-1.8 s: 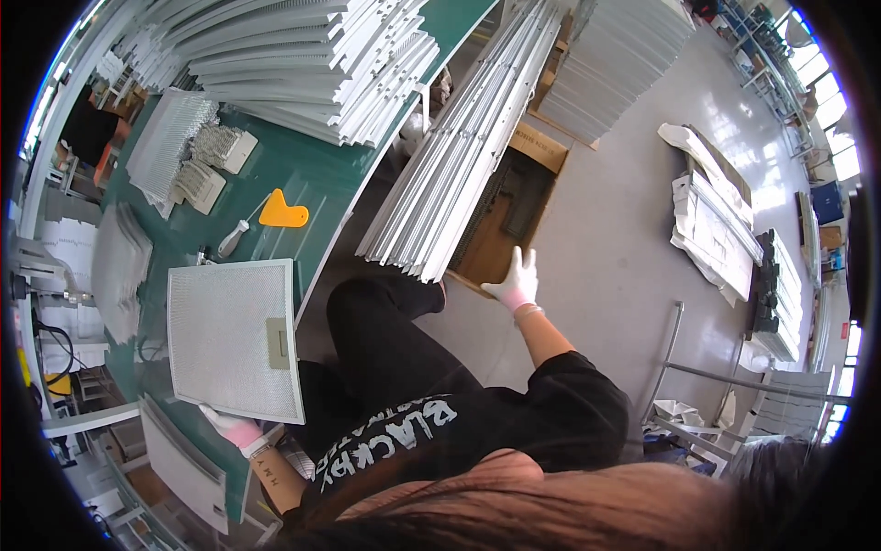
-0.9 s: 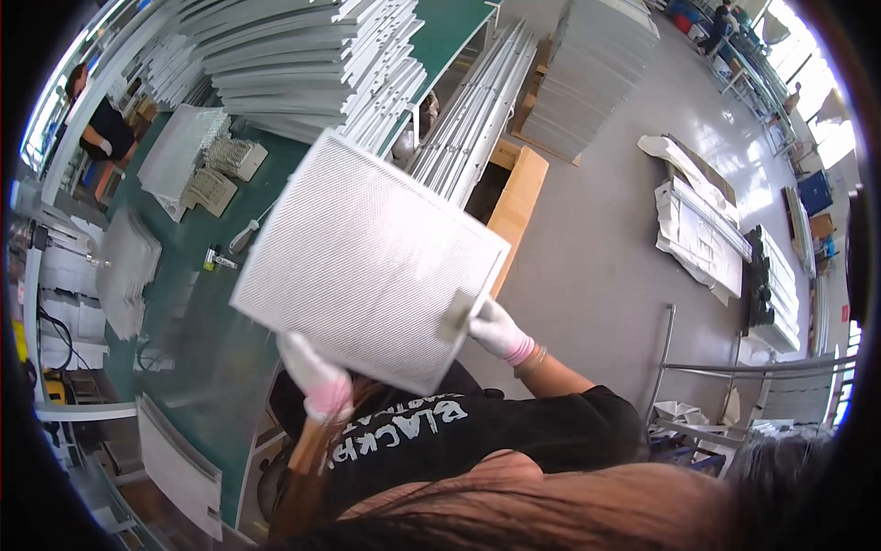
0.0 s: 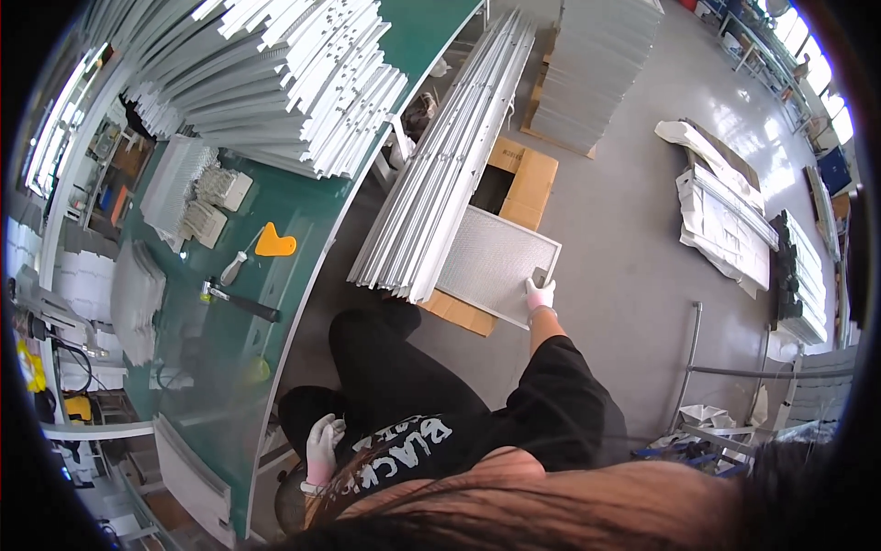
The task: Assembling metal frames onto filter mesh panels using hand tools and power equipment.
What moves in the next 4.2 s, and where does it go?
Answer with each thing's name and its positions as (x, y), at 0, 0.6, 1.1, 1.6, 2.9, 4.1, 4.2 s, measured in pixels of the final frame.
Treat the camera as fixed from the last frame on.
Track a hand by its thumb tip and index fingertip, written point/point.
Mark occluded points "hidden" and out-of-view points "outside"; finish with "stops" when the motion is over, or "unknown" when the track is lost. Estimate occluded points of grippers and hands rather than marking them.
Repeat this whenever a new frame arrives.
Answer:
framed mesh filter panel: (496, 266) (509, 267) (501, 294) (510, 314) (499, 263) (452, 287) (452, 287)
brown cardboard box: (498, 227) (498, 227) (498, 227) (486, 214) stops
left hand: (324, 424)/(332, 416) (357, 386)/(358, 376) (409, 301)/(400, 289) (427, 303)/(429, 289) (416, 330)/(416, 314) (231, 488)/(219, 508) (231, 490)/(219, 507)
right hand: (530, 277)/(553, 282) (563, 285)/(556, 293) (556, 313)/(553, 317) (564, 337)/(558, 348) (533, 270)/(544, 269) (346, 375)/(327, 368) (335, 377)/(315, 371)

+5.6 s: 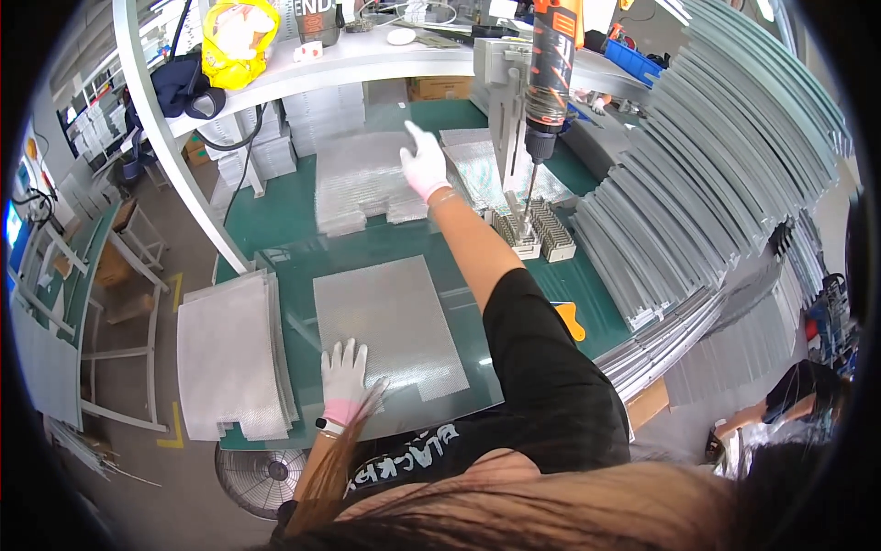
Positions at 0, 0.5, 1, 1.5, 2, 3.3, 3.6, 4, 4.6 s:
expanded metal mesh sheet: (374, 163) (384, 295) (389, 330) (389, 331) (385, 331) hidden hidden hidden hidden
shiny expanded metal mesh sheet: (498, 169) (498, 169) (498, 169) (498, 169) (498, 169) (392, 315) (391, 325) (391, 331) (397, 353)
left hand: (384, 382)/(361, 347) (330, 367)/(315, 342) (352, 376)/(321, 350) (352, 375)/(322, 349) (350, 374)/(328, 344) (363, 379)/(331, 347) (365, 376)/(337, 348) (365, 377)/(337, 349) (373, 405)/(356, 368)
right hand: (405, 153)/(410, 126) (465, 321)/(463, 293) (444, 355)/(450, 324) (444, 356)/(449, 326) (453, 333)/(451, 315) (460, 346)/(475, 295) (450, 347)/(462, 307) (448, 347)/(454, 320) (516, 255)/(527, 241)

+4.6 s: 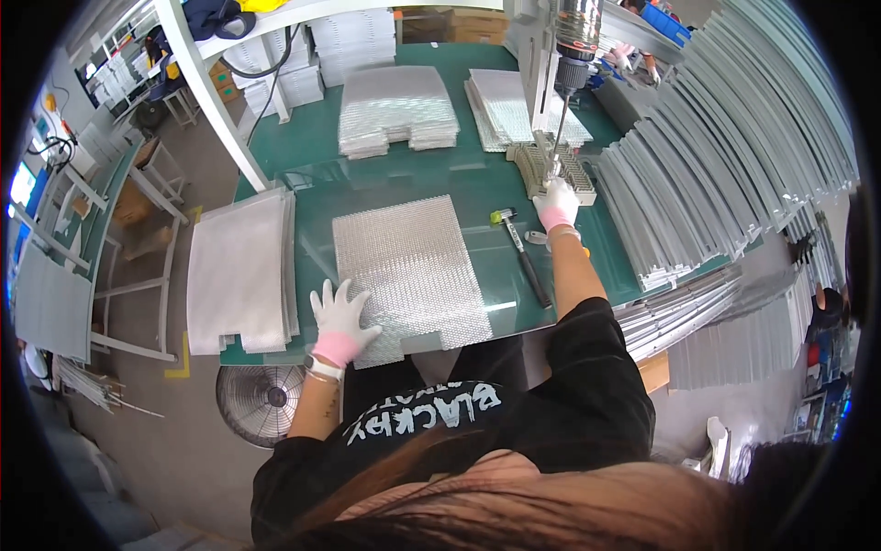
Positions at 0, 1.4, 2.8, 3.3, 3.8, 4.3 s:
shiny expanded metal mesh sheet: (407, 280) (411, 282) (406, 290) (403, 290) (422, 295) (429, 314)
gray plastic latch handle: (553, 186) (424, 352) (414, 361) (414, 361) (454, 358) (481, 367)
left hand: (375, 327)/(364, 287) (390, 353)/(396, 352) (410, 364)/(417, 370) (402, 362)/(413, 363) (452, 339)/(463, 302) (470, 359)/(480, 328)
right hand: (538, 197)/(550, 184) (434, 352)/(430, 353) (425, 359)/(426, 372) (442, 351)/(434, 359) (472, 353)/(455, 356) (486, 350)/(479, 350)

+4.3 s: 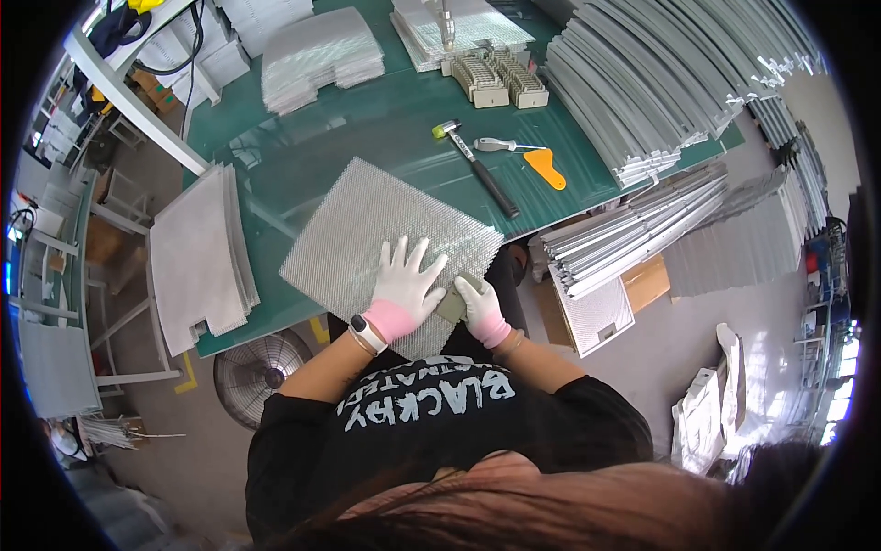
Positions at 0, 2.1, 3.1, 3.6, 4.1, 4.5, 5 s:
shiny expanded metal mesh sheet: (385, 251) (355, 183) (355, 183) (355, 183) (355, 202) (366, 210) (358, 149)
gray plastic latch handle: (458, 298) (373, 237) (373, 237) (373, 237) (343, 270) (342, 289) (340, 228)
bendable aluminum frame strip: hidden (552, 222) (454, 237) (449, 258) (414, 251) (385, 258) (415, 232)
left hand: (440, 290)/(443, 254) (370, 288)/(381, 288) (322, 302)/(322, 303) (370, 303)/(367, 293) (384, 275)/(391, 264) (412, 300)/(386, 271) (384, 220)/(402, 214)
right hand: (458, 278)/(452, 280) (418, 347)/(412, 326) (464, 125)/(461, 131) (427, 192)/(425, 198) (412, 278)/(411, 255) (397, 292)/(391, 269) (423, 255)/(420, 224)

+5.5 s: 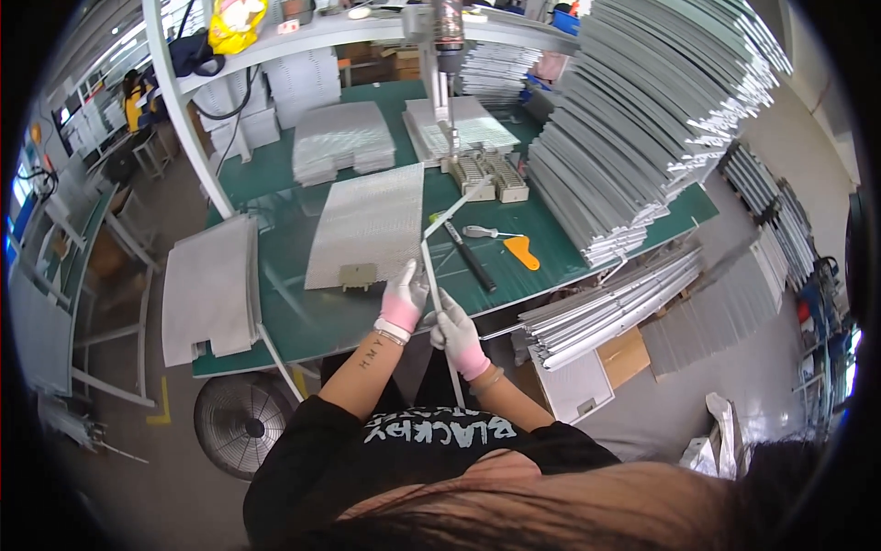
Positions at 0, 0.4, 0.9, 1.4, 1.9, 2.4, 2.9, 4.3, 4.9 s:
shiny expanded metal mesh sheet: (368, 227) (366, 227) (355, 236) (350, 245) (366, 241) (368, 204) (297, 214) (324, 109) (339, 204)
gray plastic latch handle: (358, 275) (361, 273) (364, 283) (366, 292) (385, 296) (387, 299) (327, 324) (329, 232) (338, 278)
bendable aluminum frame strip: (438, 303) (438, 305) (448, 302) (447, 298) (465, 298) (471, 290) (427, 294) (435, 225) (442, 227)
left hand: (413, 266)/(418, 260) (409, 253)/(422, 253) (417, 269)/(431, 268) (288, 304)/(286, 291) (314, 298)/(323, 282) (320, 311)/(300, 278) (257, 360)/(251, 340) (254, 247)/(250, 232) (264, 260)/(256, 225)
right hand: (440, 313)/(438, 290) (442, 321)/(441, 296) (429, 268)/(433, 254) (427, 271)/(420, 270) (450, 278)/(440, 265) (462, 284)/(448, 268) (415, 295)/(401, 269) (422, 207)/(437, 216) (436, 226)/(432, 200)

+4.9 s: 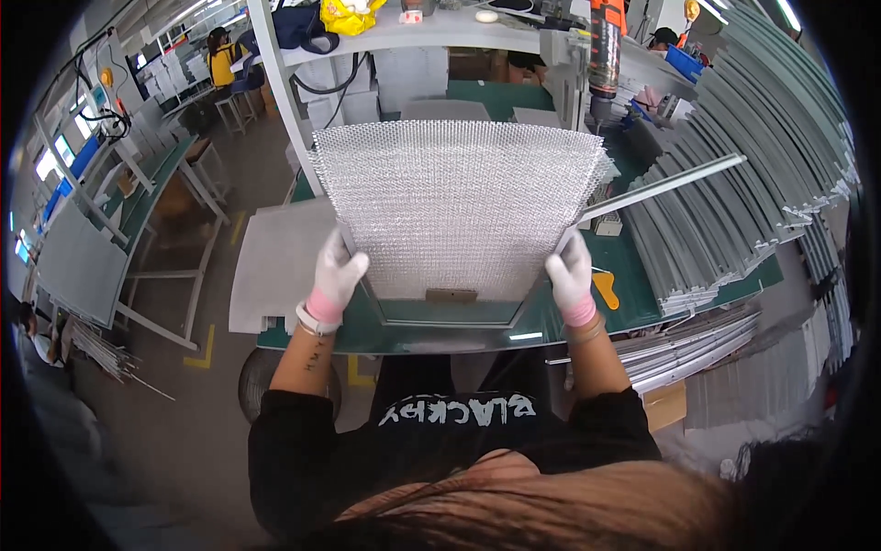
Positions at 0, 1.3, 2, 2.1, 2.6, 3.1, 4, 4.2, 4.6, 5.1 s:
shiny expanded metal mesh sheet: (454, 214) (452, 267) (451, 268) (453, 265) (447, 260) (455, 266) (455, 261) (462, 267) (467, 265) (478, 268)
gray plastic latch handle: (450, 295) (444, 313) (447, 313) (447, 313) (452, 314) (458, 314) (458, 312) (461, 314) (468, 314) (479, 313)
bendable aluminum frame strip: (553, 262) (551, 277) (553, 271) (551, 269) (549, 261) (561, 244) (555, 254) (565, 259) (573, 243) (586, 249)
left hand: (368, 255)/(363, 217) (352, 247)/(355, 225) (348, 240)/(347, 228) (346, 237)/(345, 224) (346, 232)/(348, 223) (350, 240)/(351, 232) (360, 230)/(360, 219) (362, 228)/(362, 220) (370, 239)/(372, 233) (386, 245)/(385, 240)
right hand: (546, 257)/(547, 230) (554, 254)/(551, 235) (533, 295)/(526, 270) (527, 294)/(527, 268) (530, 274)/(520, 256) (544, 249)/(550, 229) (531, 277)/(530, 256) (550, 274)/(533, 249) (562, 253)/(559, 231) (579, 240)/(580, 221)

